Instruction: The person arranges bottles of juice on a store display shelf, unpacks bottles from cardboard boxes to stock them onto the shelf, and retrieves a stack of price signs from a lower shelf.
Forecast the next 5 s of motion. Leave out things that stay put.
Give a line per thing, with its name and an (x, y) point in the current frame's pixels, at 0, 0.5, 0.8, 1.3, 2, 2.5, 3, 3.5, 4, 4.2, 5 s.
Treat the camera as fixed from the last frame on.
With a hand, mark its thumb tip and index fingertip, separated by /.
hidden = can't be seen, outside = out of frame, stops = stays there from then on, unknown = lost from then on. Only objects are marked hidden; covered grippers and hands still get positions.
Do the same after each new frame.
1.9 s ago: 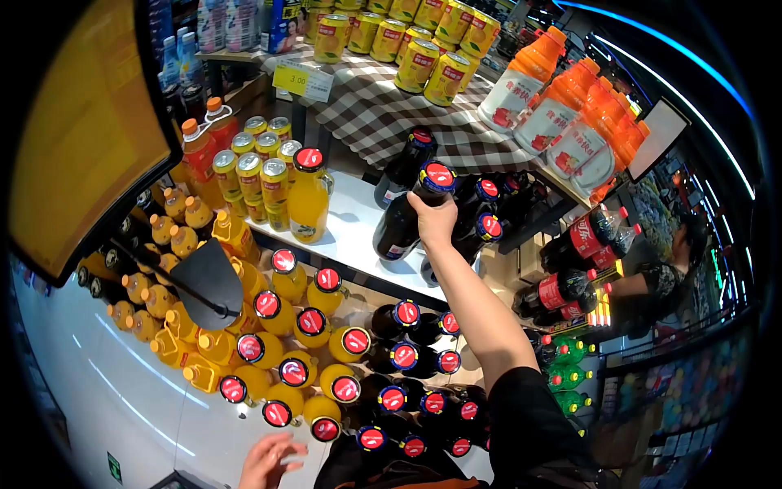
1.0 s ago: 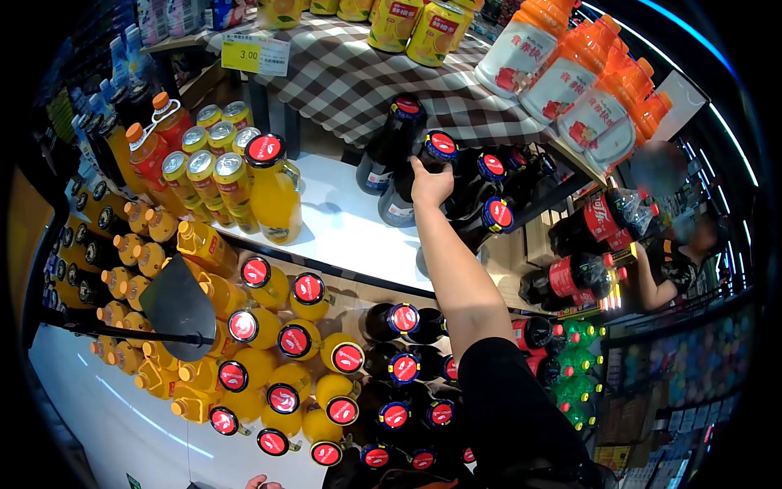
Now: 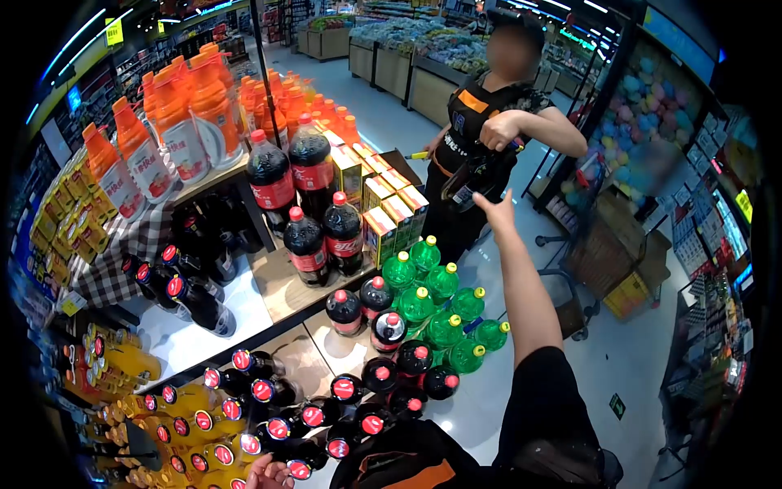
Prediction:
dark juice bottle with red cap and blue handle: (477, 171) (472, 214) (442, 249) (159, 339) (175, 322) (169, 323) (171, 325) (174, 322) stops
left hand: (251, 476)/(265, 458) (284, 485)/(294, 473) (257, 487)/(268, 478) outside outside outside/(186, 488) outside outside outside/(192, 488) (179, 488)/(185, 479) outside
right hand: (473, 196)/(509, 188) (492, 181)/(503, 168) (467, 219)/(457, 204) (144, 348)/(142, 324) (158, 328)/(161, 310) (149, 326)/(156, 292) (146, 320)/(145, 303) (152, 320)/(145, 296) (159, 321)/(141, 309) (155, 317)/(140, 294) (382, 473)/(373, 463)

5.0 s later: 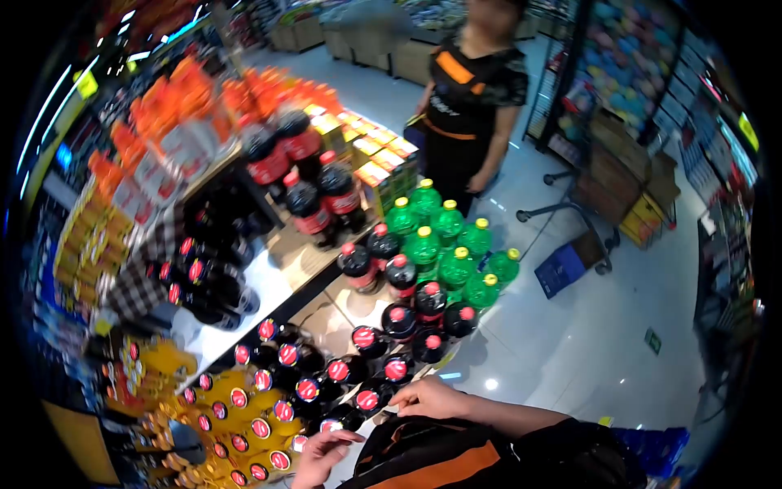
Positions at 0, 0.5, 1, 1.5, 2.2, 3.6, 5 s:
left hand: (347, 450)/(353, 438) (524, 438)/(520, 429) (535, 406)/(535, 401) (608, 335)/(599, 338) (619, 384)/(610, 370) (592, 304)/(593, 313) (573, 387)/(574, 387)
right hand: (401, 411)/(391, 402) (497, 396)/(490, 384) (530, 386)/(531, 377) (580, 333)/(579, 329) (565, 324)/(564, 324) (595, 262)/(596, 267) (475, 341)/(463, 335)

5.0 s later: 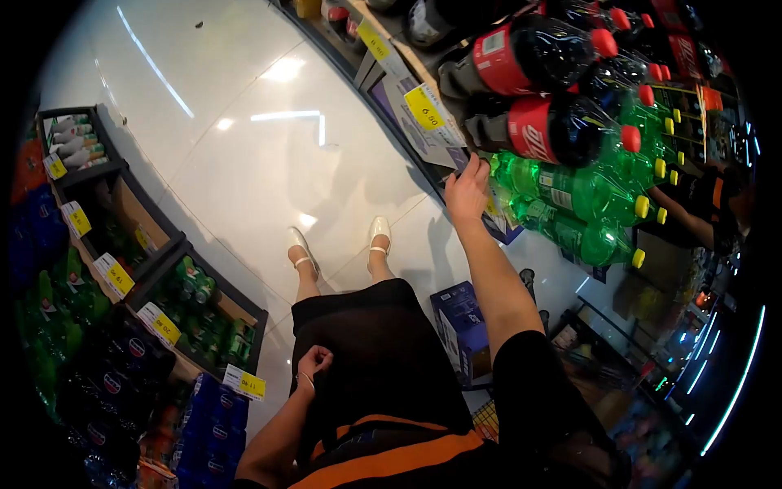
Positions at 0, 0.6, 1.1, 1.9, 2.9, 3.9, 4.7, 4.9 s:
purple and white cardboard juice box: (413, 122) (399, 129) (391, 131) (394, 127) (388, 143) (375, 160) (347, 179) (331, 193)
left hand: (330, 355)/(329, 356) (310, 344)/(310, 347) (312, 345)/(311, 347) (313, 345)/(312, 345) (379, 147)/(363, 112) (335, 150)/(335, 150) (281, 199)/(282, 194) (266, 211)/(266, 202)
right hand: (454, 177)/(475, 156) (428, 180)/(444, 177) (416, 184)/(419, 186) (411, 139)/(425, 133) (383, 174)/(394, 160) (430, 193)/(446, 197) (397, 215)/(402, 217) (379, 236)/(385, 235)

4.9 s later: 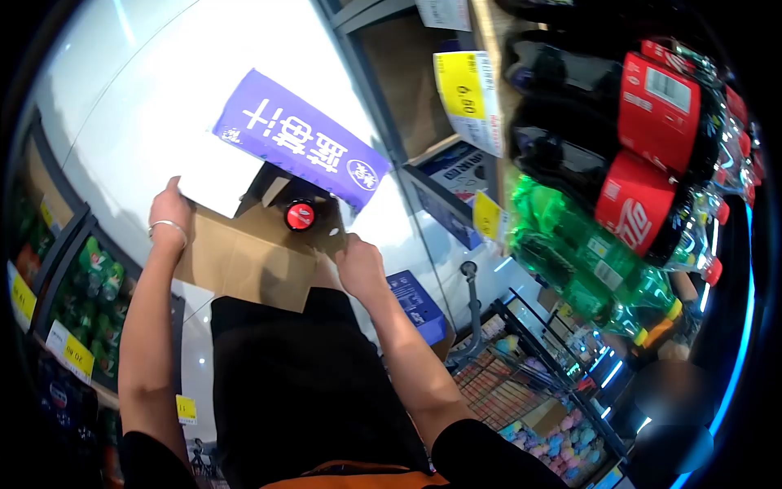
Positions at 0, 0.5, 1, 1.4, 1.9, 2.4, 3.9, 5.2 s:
purple and white cardboard juice box: (281, 189) (264, 199) (252, 207) (262, 203) (266, 203) (235, 204) (252, 177) (252, 177)
dark blueberry juice bottle with red cap: (299, 214) (299, 214) (299, 214) (299, 214) (299, 214) hidden (290, 345) (279, 369)
left hand: (179, 195)/(181, 179) (188, 199)/(158, 169) (193, 216)/(194, 169) (235, 201)/(208, 152) (194, 213)/(193, 155) (153, 162)/(137, 160) (170, 312)/(214, 270) (173, 316)/(201, 296)
right hand: (342, 250)/(350, 247) (264, 232)/(269, 216) (286, 220)/(286, 184) (296, 194)/(312, 137) (354, 164)/(328, 128) (250, 249)/(250, 234) (359, 445)/(353, 398) outside

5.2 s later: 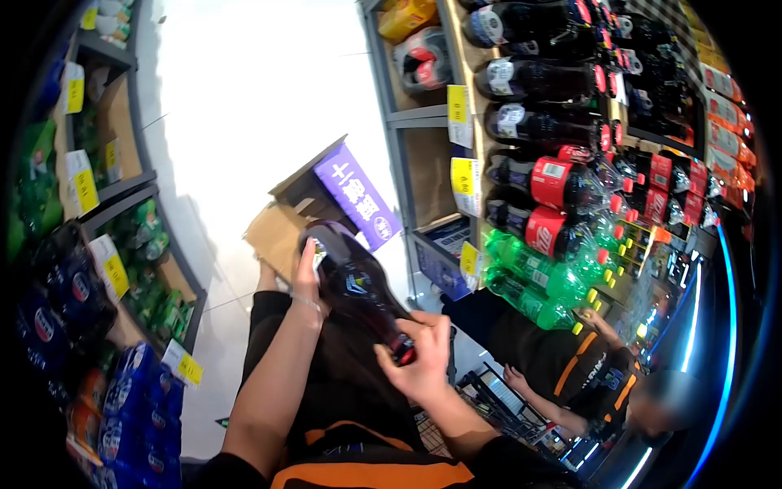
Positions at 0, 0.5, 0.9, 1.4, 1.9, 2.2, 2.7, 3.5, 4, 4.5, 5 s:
dark blueberry juice bottle with red cap: (357, 291) (498, 371) (752, 263) (656, 126) (620, 95) (612, 89) (605, 91) hidden hidden hidden hidden
dark blueberry juice bottle with red cap: hidden hidden hidden hidden hidden hidden hidden hidden (348, 194) (348, 203) (366, 281)
left hand: (309, 241)/(329, 238) (322, 242)/(387, 246) (565, 279)/(535, 258) (401, 304)/(392, 302) (392, 307)/(389, 306) (385, 310)/(383, 308) (370, 315)/(371, 313) (333, 331)/(327, 327) (303, 327)/(301, 322) (322, 304)/(310, 289) (431, 284)/(404, 247)
right hand: (383, 348)/(402, 324) (559, 446)/(612, 407) unknown

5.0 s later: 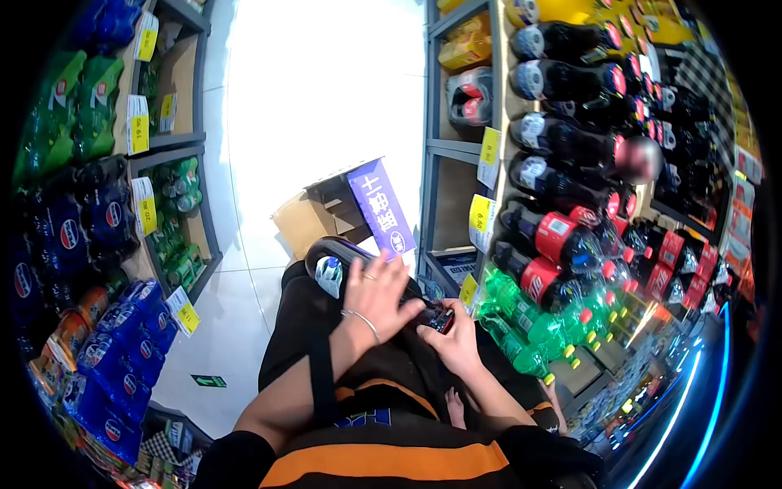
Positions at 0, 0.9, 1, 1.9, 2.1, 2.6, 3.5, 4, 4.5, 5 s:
dark blueberry juice bottle with red cap: (364, 282) (679, 382) (720, 352) (646, 220) (634, 211) (625, 206) hidden hidden hidden hidden
dark blueberry juice bottle with red cap: (353, 175) (353, 175) (353, 175) (353, 175) (353, 175) (353, 175) (353, 175) (353, 175) (356, 189) (325, 231)
left hand: (417, 299)/(404, 262) (643, 287)/(641, 323) (666, 296)/(649, 312) (452, 297)/(448, 300) (435, 298)/(435, 300) (413, 297)/(416, 299) (330, 312)/(335, 315) (307, 306)/(319, 307) (304, 289)/(318, 288) (292, 234)/(315, 230)
right hand: (421, 326)/(440, 306) (698, 419)/(718, 396) (720, 387)/(730, 372) (657, 219)/(666, 225) (646, 208)/(654, 216) (631, 198)/(639, 210) (339, 223)/(349, 211) (361, 202)/(380, 190) (353, 194)/(369, 189) (403, 300)/(418, 269)

